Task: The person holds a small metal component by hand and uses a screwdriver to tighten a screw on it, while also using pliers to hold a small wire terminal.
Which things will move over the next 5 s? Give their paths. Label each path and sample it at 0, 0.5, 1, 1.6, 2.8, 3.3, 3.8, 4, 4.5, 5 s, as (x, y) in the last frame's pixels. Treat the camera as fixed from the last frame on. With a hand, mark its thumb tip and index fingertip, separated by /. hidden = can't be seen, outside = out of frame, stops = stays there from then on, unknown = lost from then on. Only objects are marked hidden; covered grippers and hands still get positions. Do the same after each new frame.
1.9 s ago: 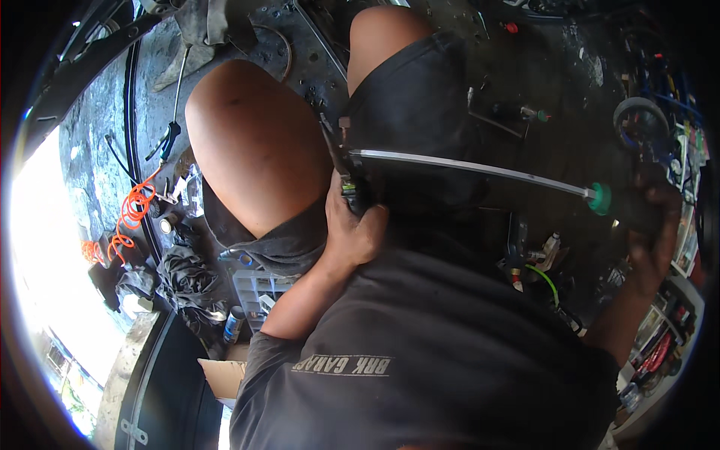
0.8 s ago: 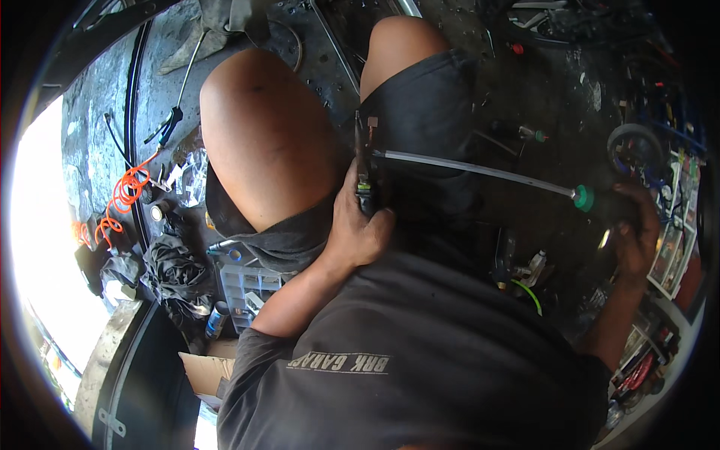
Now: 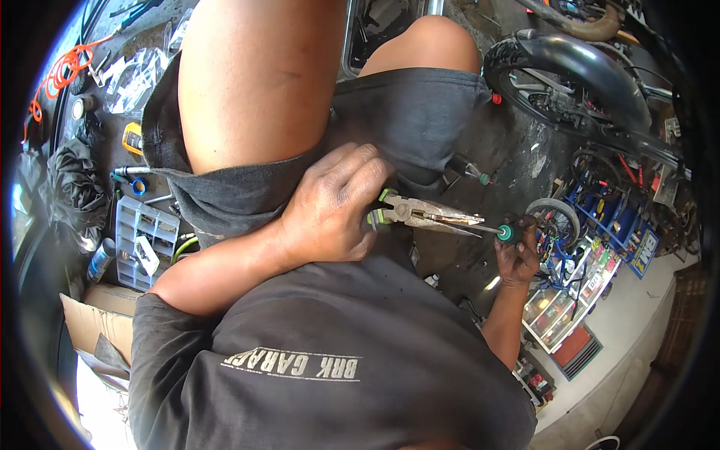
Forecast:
needle-nose pliers with green-black grips: (405, 210) (378, 167) (427, 208) (444, 220) (443, 235) (439, 238) (439, 237) (437, 233) (441, 234) (441, 227)
long green-handled screwdriver: (495, 231) (522, 207) (582, 241) (566, 251) (596, 223) (592, 208) (591, 203) (591, 202) (586, 197) (583, 199)
carbon brush with copper wire terminal and screw: (459, 219) (419, 137) (473, 165) (507, 200) (517, 258) (512, 256) (509, 253) (510, 254) (512, 242) (508, 245)
left hand: (364, 212)/(385, 178) (360, 212)/(384, 179) (365, 293)/(434, 247) (390, 318)/(448, 263) (393, 311)/(475, 233) (384, 309)/(472, 237) (384, 308)/(474, 238) (387, 304)/(465, 245) (390, 313)/(469, 260) (388, 301)/(468, 245)
right hand: (522, 246)/(524, 219) (576, 257)/(585, 237) (546, 210)/(586, 169) (525, 210)/(552, 212) (530, 270)/(548, 294) (523, 259)/(544, 284) (521, 279)/(540, 273) (522, 280)/(539, 272) (522, 268)/(539, 264) (513, 266)/(538, 265)

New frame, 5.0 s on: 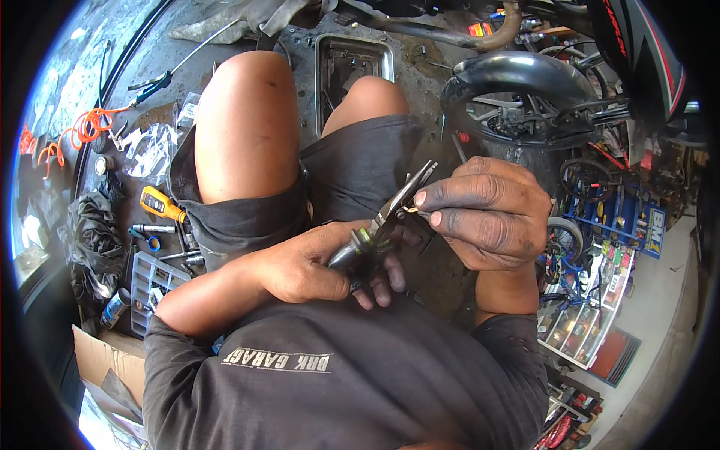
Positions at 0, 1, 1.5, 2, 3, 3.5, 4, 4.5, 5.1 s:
needle-nose pliers with green-black grips: (379, 225) (376, 235) (380, 238) (378, 243) (374, 223) (355, 210) (375, 216) (374, 217) (389, 212)
long green-handled screwdriver: (461, 154) (486, 151) (481, 154) (480, 155) (518, 229) (510, 190) (498, 204) (494, 207) (478, 221)
carbon brush with copper wire terminal and screw: (411, 209) (439, 199) (442, 207) (444, 212) (438, 190) (428, 174) (449, 191) (445, 186) (440, 174)
left hand: (347, 290)/(411, 239) (335, 296)/(400, 239) (336, 295)/(399, 238) (334, 300)/(399, 245) (342, 283)/(383, 241) (332, 254)/(357, 216) (344, 261)/(374, 221) (341, 267)/(390, 211) (371, 256)/(397, 191)
right hand: (427, 228)/(442, 217) (450, 207)/(473, 212) (449, 220)/(473, 219) (463, 220)/(476, 225) (453, 213)/(479, 206) (578, 215)/(607, 184) (446, 195)/(464, 172) (447, 191)/(463, 183) (439, 187)/(463, 185)

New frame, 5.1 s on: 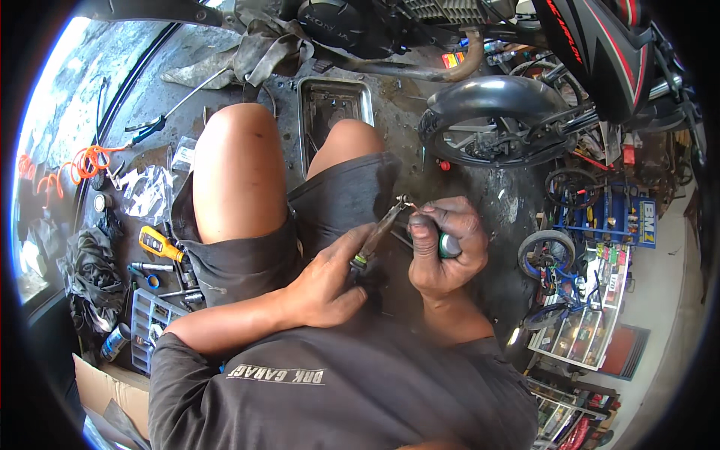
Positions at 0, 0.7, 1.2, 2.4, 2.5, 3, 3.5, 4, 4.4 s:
needle-nose pliers with green-black grips: (370, 244) (374, 245) (375, 244) (334, 257) (335, 259) (335, 258) (341, 266) (364, 291) (246, 283)
long green-handled screwdriver: (447, 244) (441, 251) (438, 251) (504, 236) (504, 236) (501, 233) (504, 226) (501, 221) (287, 223)
carbon brush with copper wire terminal and screw: (412, 206) (409, 210) (409, 211) (368, 237) (370, 239) (369, 238) (377, 240) hidden hidden
left hand: (357, 285)/(376, 224) (364, 288)/(383, 225) (364, 286)/(384, 224) (321, 286)/(342, 264) (321, 286)/(343, 265) (323, 286)/(343, 265) (327, 290)/(345, 271) (332, 308)/(355, 285) (269, 309)/(270, 277)
right hand: (409, 218)/(430, 213) (397, 227)/(421, 219) (393, 227)/(422, 218) (615, 255)/(613, 220) (614, 256)/(614, 220) (608, 252)/(610, 219) (599, 234)/(599, 192) (473, 245)/(470, 203) (288, 234)/(291, 213)

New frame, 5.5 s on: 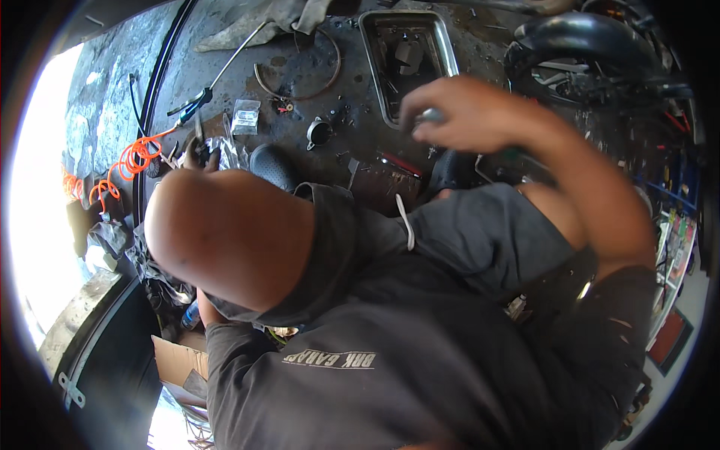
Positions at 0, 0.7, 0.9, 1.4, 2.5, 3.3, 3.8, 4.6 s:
needle-nose pliers with green-black grips: (198, 144) (262, 125) stops
carbon brush with copper wire terminal and screw: hidden hidden hidden hidden (602, 60) (560, 90) (554, 92) hidden
round metal motor end cap: (319, 133) (319, 133) (319, 133) (295, 112) outside (518, 77) (526, 82) (522, 85)
left hand: (209, 147)/(199, 137) (256, 132)/(253, 114) (308, 146)/(306, 115) (304, 130)/(286, 96) (430, 27)/outside (514, 83)/(492, 33) (512, 91)/(505, 34) (523, 109)/(502, 45)
right hand: (421, 137)/(415, 126) (352, 153)/(351, 152) (353, 157)/(353, 156) (377, 145)/(379, 135) (612, 80)/(623, 63) (573, 98)/(581, 84) (568, 97)/(575, 84) (548, 102)/(559, 71)

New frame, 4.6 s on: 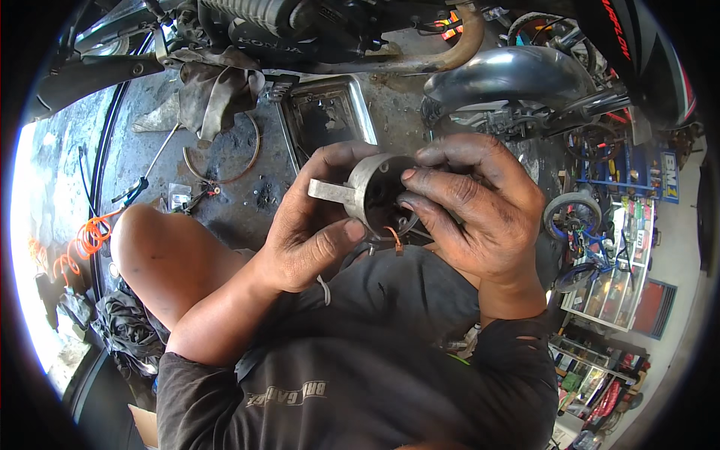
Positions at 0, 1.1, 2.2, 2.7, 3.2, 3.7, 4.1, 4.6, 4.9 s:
long green-handled screwdriver: hidden hidden (465, 187) (385, 203) (378, 184) (436, 191) (433, 213) (421, 216) (418, 212)
carbon brush with copper wire terminal and screw: hidden (323, 158) (322, 195) (345, 201) (364, 206) (382, 211) (382, 217) (370, 209) (367, 203)
round metal motor end cap: (382, 196) (316, 171) (328, 202) (340, 193) (342, 184) (355, 213) (348, 214) (345, 212) (340, 210)
left hand: (367, 239)/(368, 147) (270, 230)/(283, 118) (300, 252)/(297, 149) (344, 237)/(326, 166) (342, 225)/(330, 168) (341, 239)/(349, 161) (358, 236)/(349, 172) (351, 229)/(346, 175) (349, 227)/(342, 173)
right hand: (418, 201)/(420, 176) (339, 219)/(328, 201) (401, 197)/(420, 177) (366, 202)/(381, 193) (366, 186)/(376, 173) (392, 211)/(390, 197) (388, 229)/(386, 217) (382, 216)/(377, 209) (374, 214)/(373, 205)

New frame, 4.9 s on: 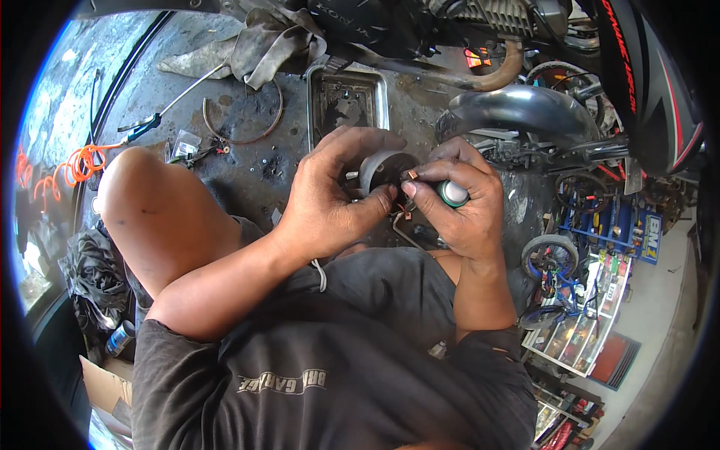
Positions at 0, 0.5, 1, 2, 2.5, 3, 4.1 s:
long green-handled screwdriver: (453, 193) (450, 196) (445, 195) (438, 201) (481, 191) (472, 196) (466, 212)
carbon brush with copper wire terminal and screw: (409, 177) (408, 170) (391, 164) (387, 170) (427, 177) (420, 180) (418, 185)
round metal motor end cap: (386, 177) (387, 174) (378, 170) (369, 170) (385, 183) (391, 189) (388, 191)
left hand: (390, 194)/(397, 144) (387, 190)/(390, 143) (379, 181)/(377, 141) (385, 174)/(378, 149) (383, 190)/(387, 148) (388, 205)/(394, 156) (387, 200)/(395, 161)
right hand: (413, 188)/(416, 180) (412, 180)/(413, 167) (408, 174)/(408, 155) (406, 186)/(406, 168) (432, 184)/(444, 168) (427, 187)/(435, 172) (423, 190)/(432, 178)

